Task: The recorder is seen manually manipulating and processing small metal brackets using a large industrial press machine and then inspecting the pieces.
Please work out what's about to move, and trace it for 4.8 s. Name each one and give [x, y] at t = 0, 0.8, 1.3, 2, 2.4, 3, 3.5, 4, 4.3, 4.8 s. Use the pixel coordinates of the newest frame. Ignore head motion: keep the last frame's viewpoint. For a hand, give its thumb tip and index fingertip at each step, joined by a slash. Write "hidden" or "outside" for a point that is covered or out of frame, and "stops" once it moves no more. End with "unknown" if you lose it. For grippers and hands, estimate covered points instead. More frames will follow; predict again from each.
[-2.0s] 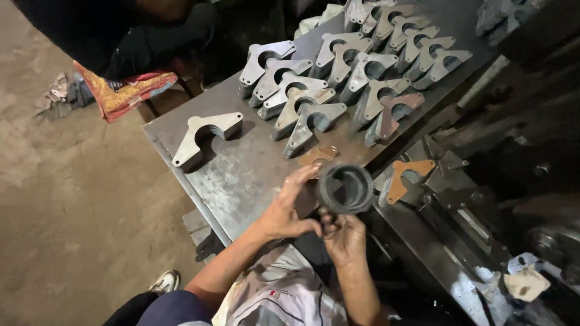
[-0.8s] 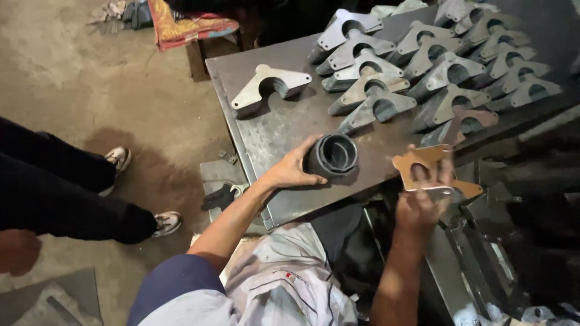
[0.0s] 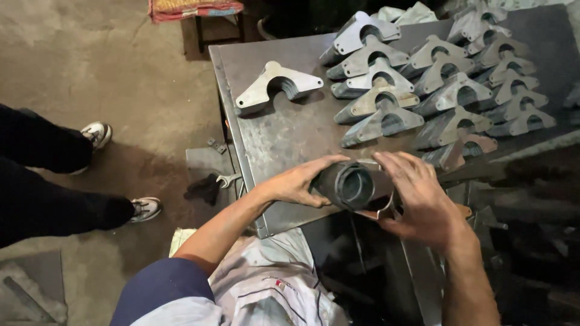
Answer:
black metal cylinder: [344, 184] [350, 174] [353, 170] [355, 180] [358, 176] [347, 179] [343, 182] [344, 185] [345, 180] [335, 195]
bent orange and silver bracket: [384, 195] [380, 184] [387, 178] [379, 184] [380, 179] [373, 180] [375, 181] [383, 179] [383, 179] [377, 193]
left hand: [327, 204]/[347, 157] [341, 207]/[350, 147] [346, 199]/[354, 145] [361, 169]/[362, 153] [361, 154]/[348, 151] [352, 151]/[353, 145] [353, 158]/[351, 155] [352, 158]/[345, 152] [348, 158]/[343, 156] [333, 175]/[337, 171]
right hand: [382, 219]/[378, 154] [373, 208]/[364, 136] [377, 205]/[368, 136] [366, 213]/[363, 144] [367, 207]/[361, 137] [362, 192]/[358, 143] [360, 168]/[364, 157] [356, 170]/[361, 155] [362, 172]/[367, 152] [372, 181]/[366, 181]

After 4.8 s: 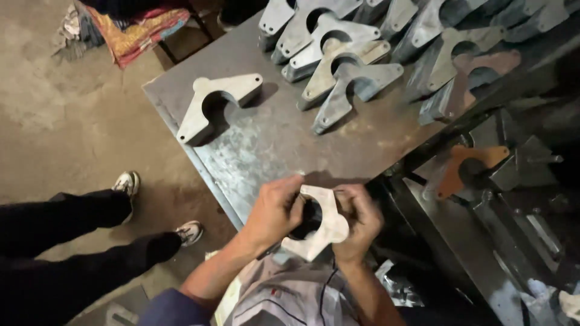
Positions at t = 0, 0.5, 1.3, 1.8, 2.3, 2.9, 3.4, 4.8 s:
black metal cylinder: [307, 218] [319, 205] [305, 203] [314, 199] [301, 201] [309, 211] [324, 236] [321, 204]
bent orange and silver bracket: [324, 225] [337, 213] [312, 225] [312, 216] [307, 218] [317, 226] [338, 259] hidden
left hand: [302, 195]/[303, 189] [307, 191]/[315, 171] [298, 209]/[298, 174] [305, 177]/[301, 174] [284, 175]/[303, 170] [299, 259]/[308, 179] [298, 249]/[333, 207] [308, 230]/[326, 180]
right hand: [338, 192]/[335, 191] [354, 220]/[354, 179] [300, 241]/[309, 163] [296, 235]/[307, 158] [296, 238]/[302, 158] [301, 238]/[324, 176] [328, 271]/[348, 206] outside

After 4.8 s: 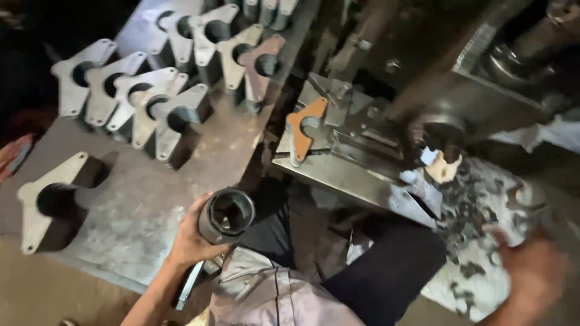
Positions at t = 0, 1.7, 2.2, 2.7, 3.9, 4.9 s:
black metal cylinder: [226, 216] outside outside outside hidden hidden
orange metal bracket: [300, 125] [300, 125] [300, 125] [300, 125] [306, 110] [346, 133]
right hand: [484, 234]/[528, 221] outside outside [323, 152]/[324, 149] [318, 188]/[303, 182] [350, 149]/[348, 156]

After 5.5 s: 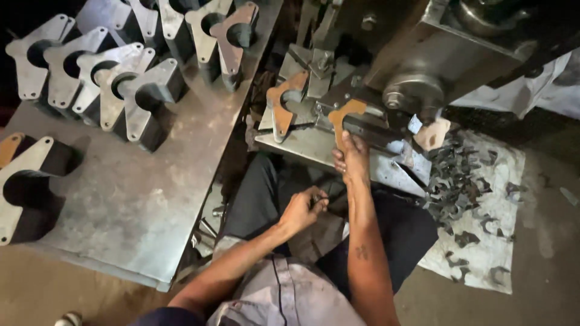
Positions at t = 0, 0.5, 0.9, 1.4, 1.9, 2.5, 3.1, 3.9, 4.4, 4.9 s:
orange metal bracket: [341, 117] [355, 137] [337, 135] [374, 133] [376, 130] [379, 146] [378, 178] hidden hidden hidden
orange-brown metal bracket: [279, 100] [279, 100] [279, 100] [279, 100] [279, 100] [283, 102] [307, 142] [335, 132] [342, 121] [338, 117]
left hand: [325, 202]/[325, 197] [343, 140]/[350, 122] [343, 138]/[346, 139] [325, 190]/[334, 185] [293, 127]/[292, 122] [279, 100]/[270, 106] [302, 143]/[299, 149] [338, 131]/[334, 135] [319, 160]/[317, 160] [319, 165]/[319, 152]
right hand: [345, 131]/[341, 135] [383, 143]/[364, 146] [371, 163]/[368, 158] [367, 153]/[359, 147] [365, 151]/[360, 149] [370, 145]/[397, 134] [392, 180]/[390, 179] [351, 154]/[337, 157] [348, 140]/[339, 150] [356, 135]/[337, 144]

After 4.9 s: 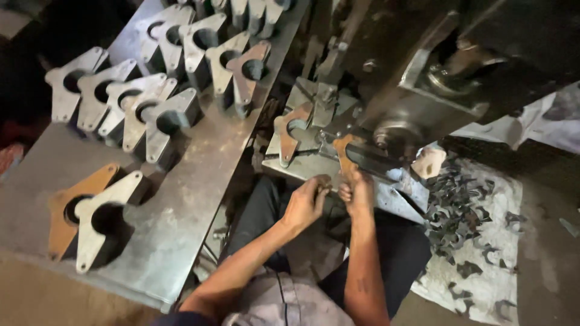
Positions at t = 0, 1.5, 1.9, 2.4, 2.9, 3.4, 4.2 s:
orange-brown metal bracket: [344, 150] [389, 160] [397, 173] hidden hidden hidden hidden
rusty brown metal bracket: [285, 129] [285, 129] [293, 124] [334, 164] [340, 154] [360, 160] [395, 162]
left hand: [327, 195]/[327, 184] [293, 139]/[280, 122] [279, 123]/[272, 126] [330, 154]/[328, 163] [333, 140]/[327, 155] [341, 185]/[343, 164] [347, 190]/[353, 186]
right hand: [363, 167]/[344, 175] [371, 177]/[366, 177] [375, 174]/[398, 161] [442, 187]/[424, 176] [345, 170]/[338, 172] [392, 178]/[358, 184] [379, 181]/[373, 175]

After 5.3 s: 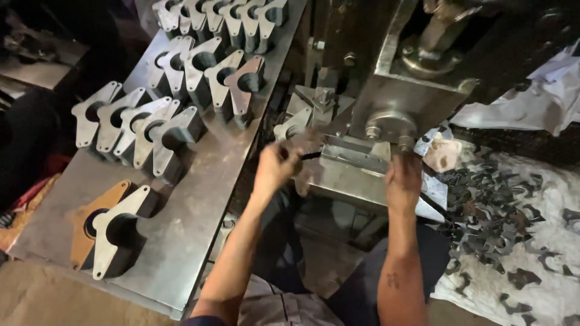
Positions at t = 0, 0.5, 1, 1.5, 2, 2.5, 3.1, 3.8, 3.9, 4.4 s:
reddish brown metal bracket: [301, 156] [337, 158] [338, 154] [341, 157] [352, 159] [383, 150] [389, 152] [390, 166] [458, 174] hidden
gray metal bracket: [290, 127] [290, 127] [290, 127] [290, 127] [290, 127] [290, 127] [290, 127] [284, 133] [283, 139] [346, 157]
left hand: [300, 152]/[293, 157] [339, 150]/[335, 157] [336, 158]/[330, 163] [329, 190]/[328, 181] [339, 160]/[340, 152] [344, 186]/[355, 185] [290, 147]/[285, 134] [278, 138]/[265, 137] [285, 144]/[274, 138] [340, 161]/[334, 171]
right hand: [388, 165]/[393, 147] [393, 170]/[374, 170] [347, 167]/[345, 171] [355, 164]/[342, 171] [389, 168]/[376, 159] [371, 176]/[362, 171] [373, 170]/[370, 168] [413, 171]/[413, 169] [444, 179]/[446, 174] [351, 173]/[348, 182]

